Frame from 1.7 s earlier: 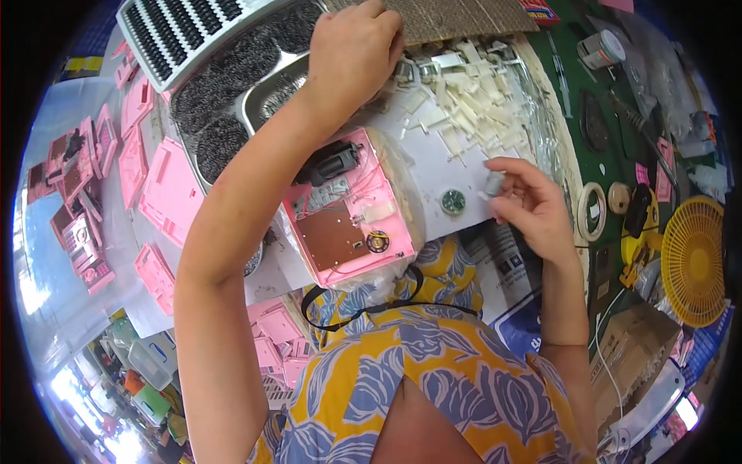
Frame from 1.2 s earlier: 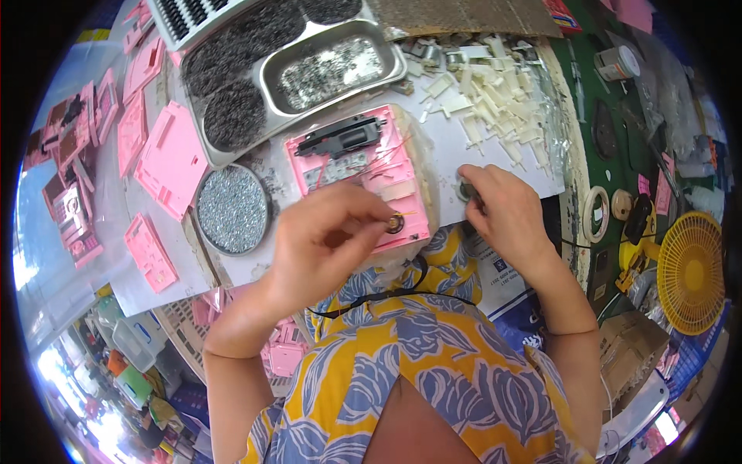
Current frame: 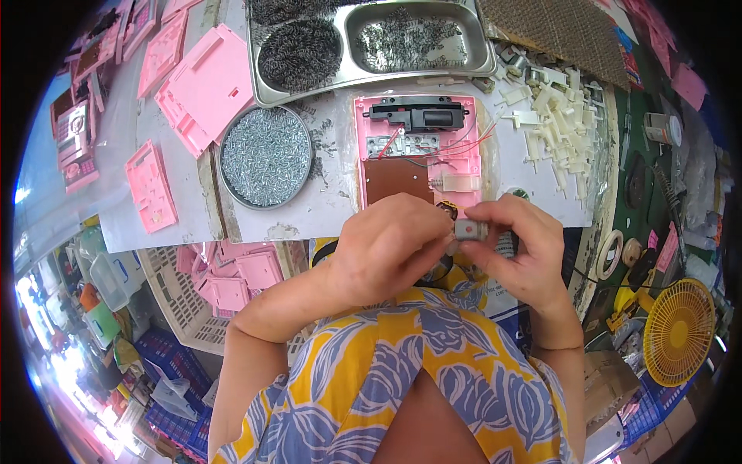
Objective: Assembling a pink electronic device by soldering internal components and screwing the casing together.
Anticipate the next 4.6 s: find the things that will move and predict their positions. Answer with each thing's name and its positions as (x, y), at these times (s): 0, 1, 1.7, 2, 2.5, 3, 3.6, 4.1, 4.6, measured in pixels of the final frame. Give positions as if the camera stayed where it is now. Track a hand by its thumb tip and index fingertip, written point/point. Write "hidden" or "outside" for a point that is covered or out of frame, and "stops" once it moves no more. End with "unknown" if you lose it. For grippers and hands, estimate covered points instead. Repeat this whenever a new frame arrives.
small silver motor: (468, 230) (529, 193) (463, 151) stops
black-handled soldering iron: (675, 220) (675, 220) (675, 220) (675, 220) (675, 220) (675, 220) (675, 220) (681, 254) (573, 221)
left hand: (440, 234)/(445, 221) (450, 171)/(459, 157) (406, 171)/(399, 161) (424, 141)/(425, 131) (415, 161)/(421, 143) (391, 159)/(381, 127) (438, 171)/(441, 165) (454, 162)/(452, 155) (451, 161)/(450, 153)
right hand: (465, 249)/(470, 208) (523, 204)/(536, 183) (476, 161)/(478, 144) (440, 161)/(442, 146) (447, 158)/(450, 148) (457, 202)/(459, 192) (642, 218)/(641, 212) (687, 266)/(682, 263) (582, 243)/(587, 225)

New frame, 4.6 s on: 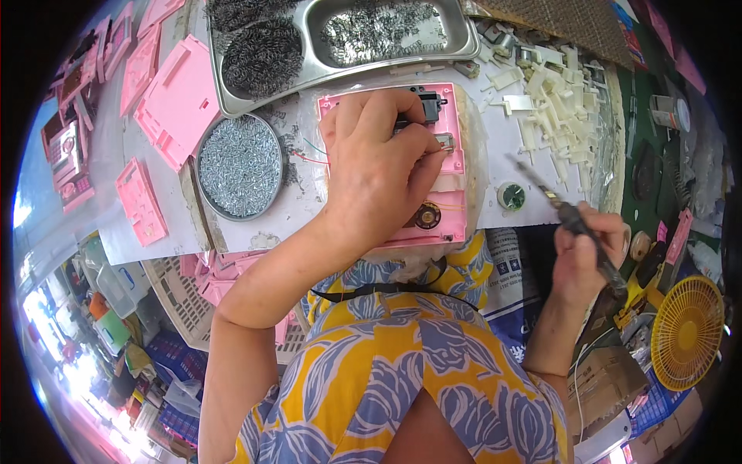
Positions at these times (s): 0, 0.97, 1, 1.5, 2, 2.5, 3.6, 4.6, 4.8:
black-handled soldering iron: (573, 220) (514, 212) (514, 214) (502, 212) (521, 212) (547, 205) (519, 192) (575, 191) (575, 183)
left hand: (432, 157)/(429, 148) (434, 158)/(429, 152) (433, 158)/(429, 152) (436, 156)/(428, 154) (437, 155)/(429, 152) (435, 157)/(429, 148) (440, 149)/(436, 143) (403, 164)/(388, 137) (342, 178)/(335, 155)
right hand: (584, 243)/(590, 221) (511, 239)/(530, 226) (511, 238)/(530, 226) (503, 232)/(517, 221) (520, 237)/(541, 218) (540, 230)/(561, 214) (512, 220)/(527, 200) (551, 216)/(573, 201) (559, 212)/(581, 196)

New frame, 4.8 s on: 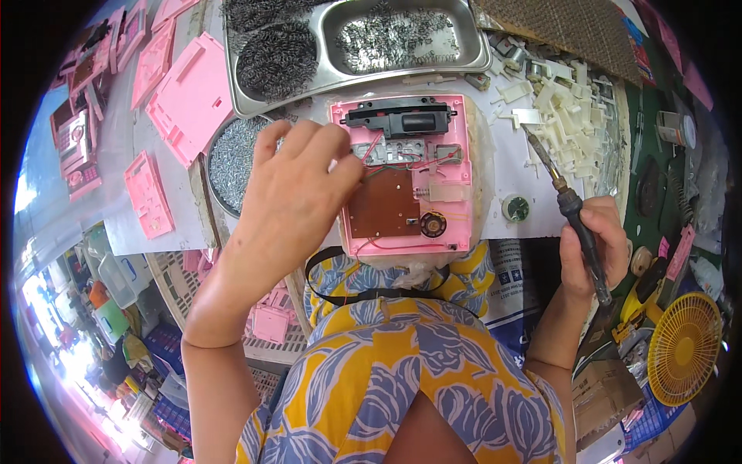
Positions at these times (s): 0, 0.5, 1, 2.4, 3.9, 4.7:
black-handled soldering iron: (572, 209) (487, 123) (468, 120) (499, 193) (495, 179) (538, 198)
left hand: (351, 183)/(346, 161) (411, 153)/(407, 143) (416, 158)/(416, 152) (396, 147)/(387, 145) stops
right hand: (561, 226)/(584, 211) (464, 159)/(475, 103) (432, 149)/(437, 90) (493, 214)/(503, 189) (494, 200)/(496, 170) (538, 226)/(550, 191)

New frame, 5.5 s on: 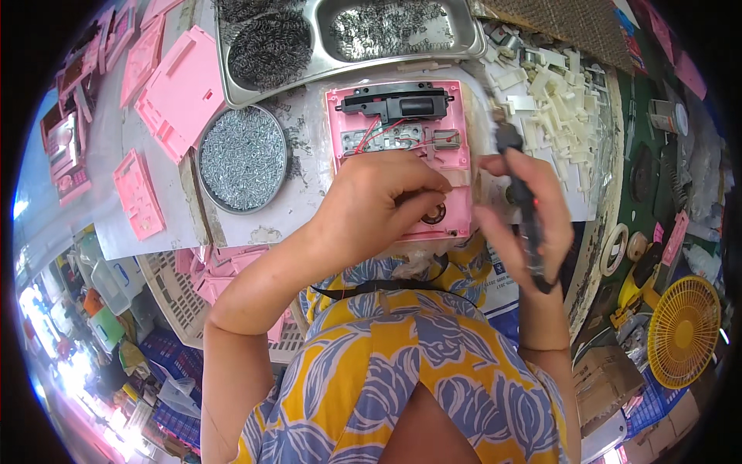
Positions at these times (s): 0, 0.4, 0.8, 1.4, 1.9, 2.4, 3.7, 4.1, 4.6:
black-handled soldering iron: (517, 180) (503, 186) (515, 247) (505, 239) (536, 244) (516, 245) (686, 239) (684, 212) (684, 212)
left hand: (428, 199)/(434, 185) (428, 196)/(435, 185) (422, 196)/(426, 186) (422, 195)/(423, 188) (423, 205)/(439, 193) (421, 211)/(436, 197) (418, 203)/(424, 192) (415, 230)/(430, 205) (405, 153)/(416, 138)
right hand: (481, 207)/(509, 153) (482, 203)/(503, 165) (518, 260)/(524, 245) (512, 257)/(519, 239) (542, 264)/(553, 241) (520, 264)/(527, 246) (685, 220)/(685, 217) (551, 245)/(556, 213) (475, 196)/(481, 180)

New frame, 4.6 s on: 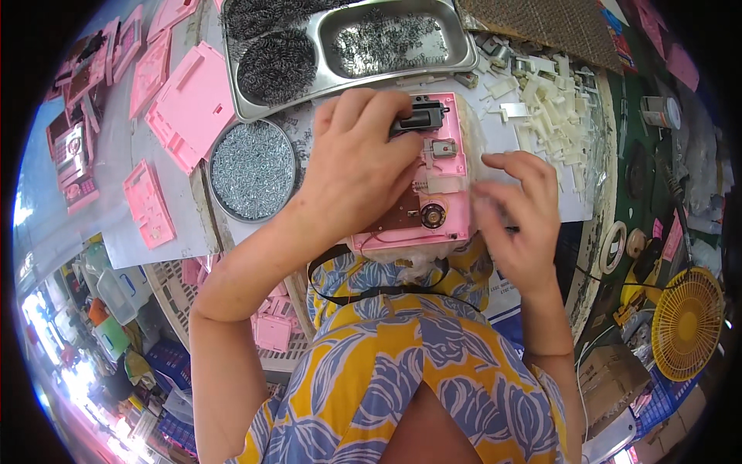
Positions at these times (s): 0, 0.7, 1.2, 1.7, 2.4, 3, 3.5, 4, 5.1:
black-handled soldering iron: (679, 206) (679, 206) (679, 206) (679, 206) (679, 214) (579, 224) (526, 205) stops
left hand: (405, 162)/(415, 148) (396, 171)/(413, 155) (422, 176)/(433, 160) (431, 175)/(437, 162) (437, 163)/(435, 161) (437, 163)/(434, 160) (439, 164)/(433, 161) (438, 164)/(436, 157) (433, 167)/(433, 159)
right hand: (472, 201)/(478, 185) (460, 144)/(471, 137) (477, 144)/(476, 144) (529, 150)/(526, 144) (686, 223)/(682, 221) (601, 257)/(602, 225) (532, 235)/(540, 210) stops

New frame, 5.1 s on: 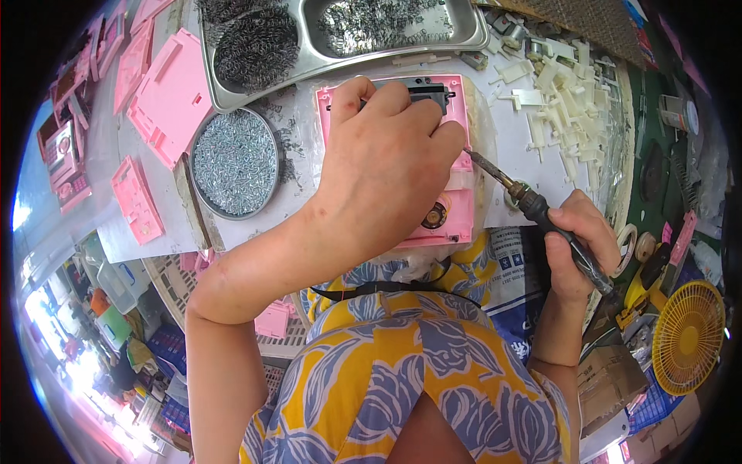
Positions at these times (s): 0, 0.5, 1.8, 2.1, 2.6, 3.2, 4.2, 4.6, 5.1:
small silver motor: (450, 140) (450, 140) (450, 140) (450, 140) (450, 140) (450, 140) (450, 140) (450, 140) (418, 141)
black-handled soldering iron: (539, 212) (570, 218) (589, 221) (688, 260) (697, 242) (700, 226) stops
left hand: (434, 159)/(434, 151) (431, 158)/(434, 150) (431, 157)/(432, 150) (417, 175)/(433, 133) (376, 200)/(381, 170) (413, 233)/(425, 218) (411, 231)/(422, 216) (410, 226)/(422, 213) (392, 232)/(399, 221)
right hand: (542, 238)/(553, 211) (572, 248)/(585, 219) (586, 249)/(600, 221) (685, 283)/(687, 268) (694, 230)/(694, 221) (489, 186)/(495, 188) (523, 179)/(526, 122) (472, 188)/(486, 129) (465, 177)/(437, 155)

